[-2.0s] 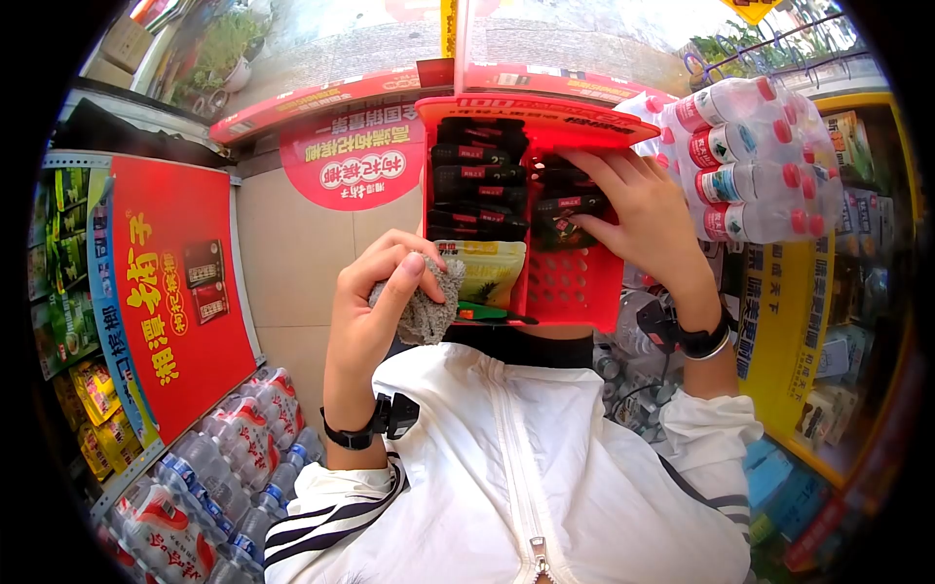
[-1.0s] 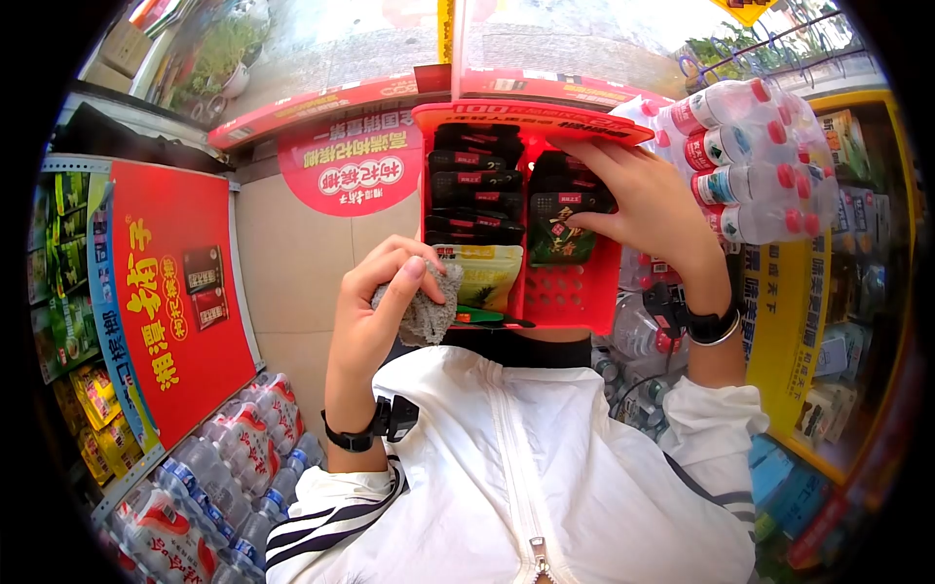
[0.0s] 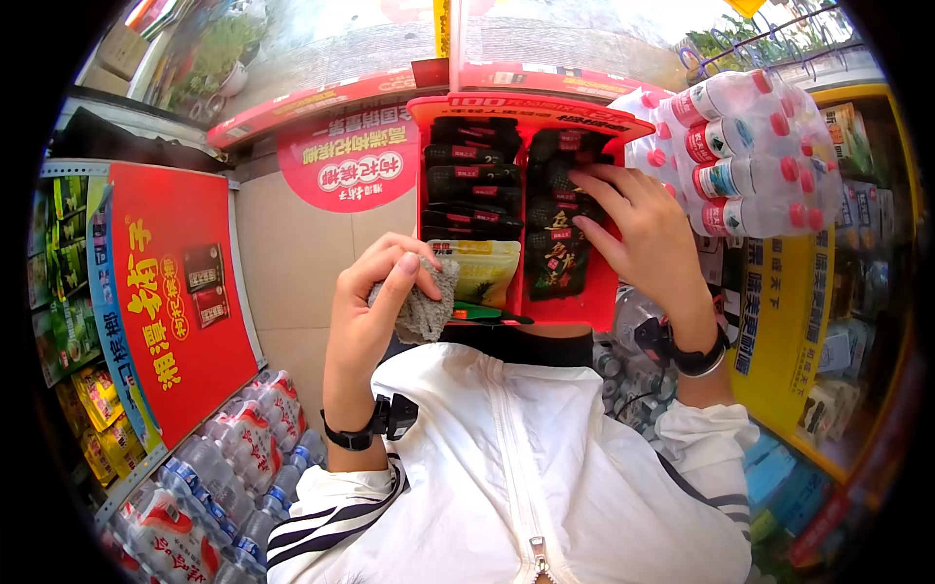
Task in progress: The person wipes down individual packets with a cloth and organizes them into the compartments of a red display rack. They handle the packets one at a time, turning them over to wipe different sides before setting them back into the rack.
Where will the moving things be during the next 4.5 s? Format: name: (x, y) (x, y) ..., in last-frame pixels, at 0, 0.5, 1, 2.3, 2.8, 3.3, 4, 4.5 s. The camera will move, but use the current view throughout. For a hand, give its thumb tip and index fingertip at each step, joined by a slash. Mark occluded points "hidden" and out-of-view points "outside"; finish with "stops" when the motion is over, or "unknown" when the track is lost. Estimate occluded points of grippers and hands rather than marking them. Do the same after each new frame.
black and green oolong packet: (555, 213) hidden hidden (557, 233) stops
right hand: (590, 219)/(585, 176) (592, 186)/(590, 139) (579, 162)/(582, 139) (604, 176)/(601, 155) (590, 191)/(595, 182) (582, 199)/(588, 188) (570, 198)/(573, 187) (577, 212)/(580, 201)

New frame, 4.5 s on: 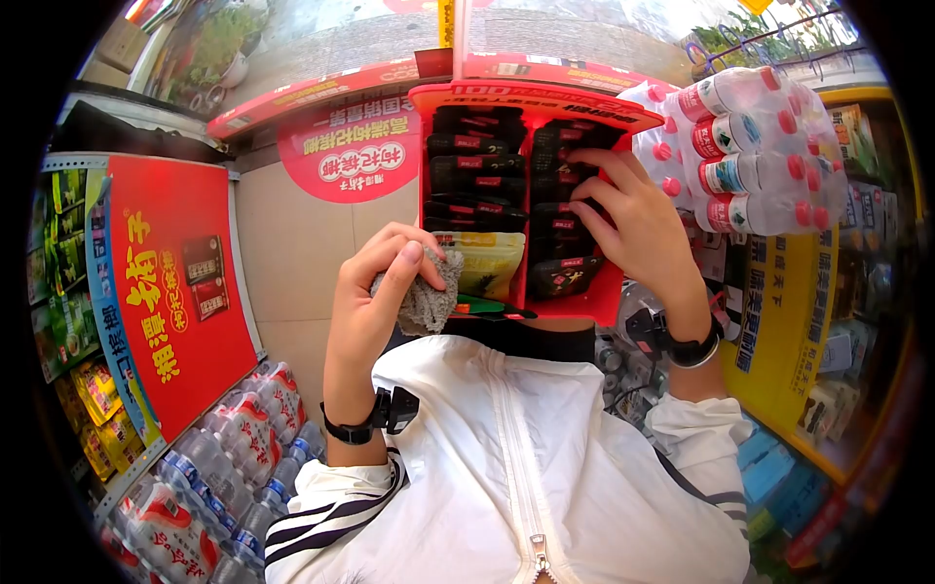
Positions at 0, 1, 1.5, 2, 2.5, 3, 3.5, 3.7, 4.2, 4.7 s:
right hand: (583, 204)/(586, 193) (582, 234)/(578, 229) (578, 268)/(578, 256) (581, 231)/(568, 215) (575, 223)/(578, 216) (573, 219)/(578, 210) (576, 201)/(580, 193) (578, 197)/(578, 186) (606, 189)/(599, 179) (604, 177)/(602, 168)

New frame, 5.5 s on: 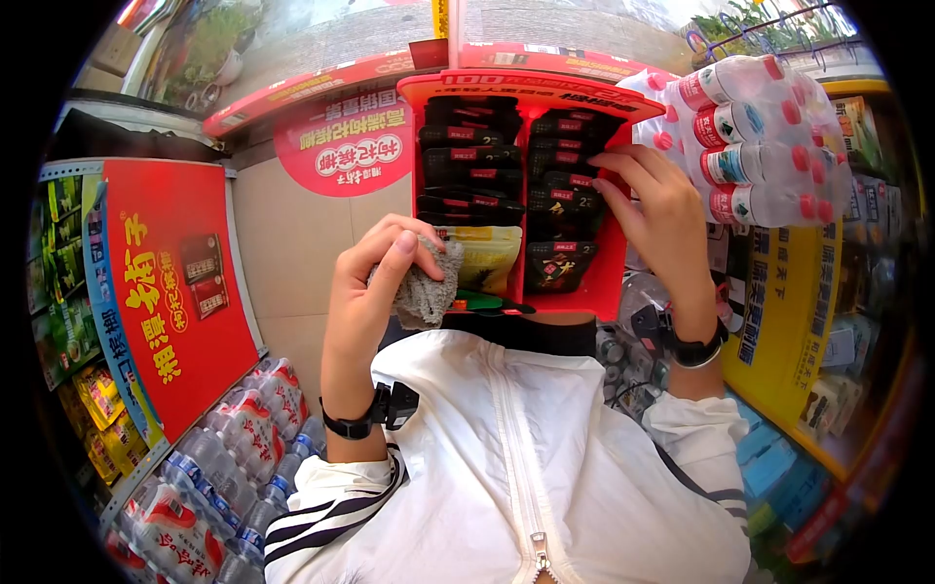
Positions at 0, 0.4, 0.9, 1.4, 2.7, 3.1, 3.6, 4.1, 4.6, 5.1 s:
right hand: (603, 178)/(605, 167) (590, 186)/(595, 176) (578, 172)/(581, 159) (591, 155)/(585, 128) (605, 160)/(609, 140) (611, 154)/(618, 147) (609, 189)/(608, 169) (599, 179)/(601, 171) (590, 211)/(594, 195) (593, 203)/(599, 189)

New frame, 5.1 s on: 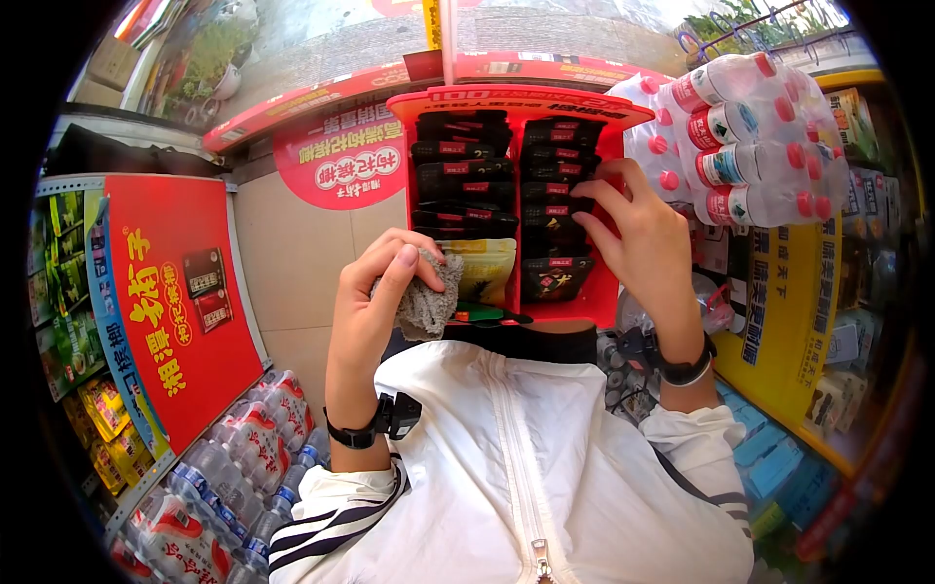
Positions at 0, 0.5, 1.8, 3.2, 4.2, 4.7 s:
gray cleaning cloth: (428, 301) hidden (366, 307) (397, 297) (388, 310) (411, 320)
black and green oolong packet: (504, 317) (504, 317) (489, 322) (597, 248) (646, 254) (645, 259)
right hand: (586, 212)/(592, 197) (576, 229)/(581, 224) (514, 304)/(526, 284) (645, 225)/(652, 215) (681, 205)/(675, 197) (681, 213)/(676, 207)

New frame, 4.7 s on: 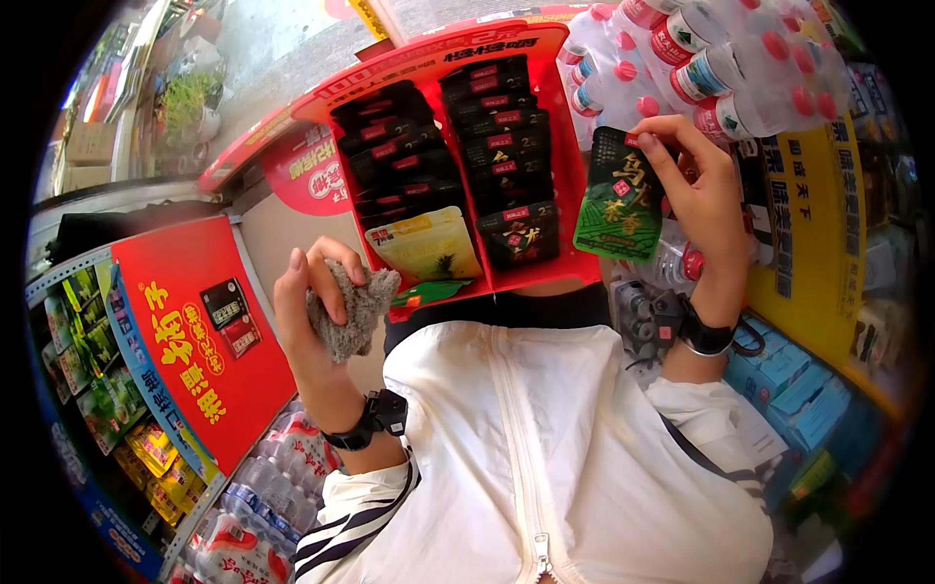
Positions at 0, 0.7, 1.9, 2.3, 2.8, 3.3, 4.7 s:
gray cleaning cloth: (352, 311) (389, 344) hidden hidden hidden hidden hidden
black and green oolong packet: (619, 196) (561, 284) (527, 382) (525, 383) (524, 380) stops
black and green oolong packet: (520, 235) (520, 235) (532, 276) (520, 263) (532, 299) (520, 238) (528, 287)
black and green oolong packet: hidden hidden (506, 220) (508, 234) (515, 266) (501, 207) (513, 256)
left hand: (290, 246)/(327, 311) (428, 328)/(423, 275) (510, 390)/(527, 369) (509, 394)/(527, 370) (511, 391)/(527, 369) (513, 388)/(527, 368) (514, 386)/(517, 364)
right hand: (646, 133)/(641, 128) (591, 211)/(597, 200) (558, 285)/(563, 271) (547, 260)/(553, 252) (561, 293)/(558, 290) (532, 219)/(533, 197) (540, 284)/(538, 260)

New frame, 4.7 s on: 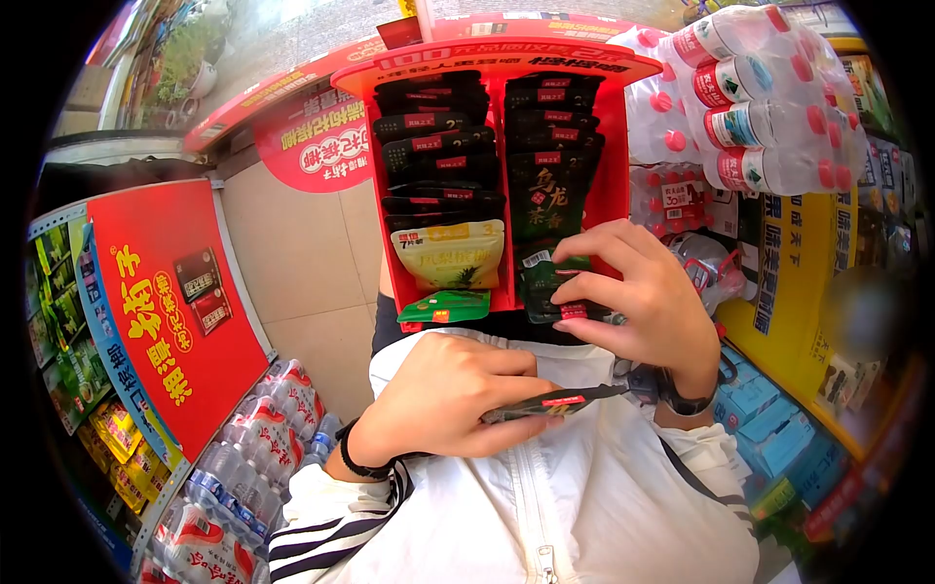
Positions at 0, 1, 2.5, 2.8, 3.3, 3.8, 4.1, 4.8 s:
black and green oolong packet: (552, 403) (516, 354) (538, 392) stops
black and green oolong packet: (549, 310) hidden (546, 285) (543, 286) (544, 281) (547, 273) stops
black and green oolong packet: (552, 283) (537, 262) (544, 252) (543, 252) (543, 247) (542, 235) stops
black and green oolong packet: (548, 193) (548, 193) (548, 193) (548, 193) (548, 193) (548, 193) (539, 156) (544, 197)
left hand: (539, 414)/(545, 392) (519, 386)/(538, 356) (527, 420)/(518, 401) (532, 420)/(523, 400) (532, 420)/(529, 401) (530, 421)/(529, 401) (531, 420)/(529, 399) (529, 415)/(525, 394)
right hand: (573, 313)/(578, 291) (565, 281)/(573, 253) (577, 286)/(561, 255) (579, 290)/(566, 266) (593, 276)/(578, 254) (585, 251)/(577, 232) (586, 253)/(575, 230) (588, 258)/(575, 232)

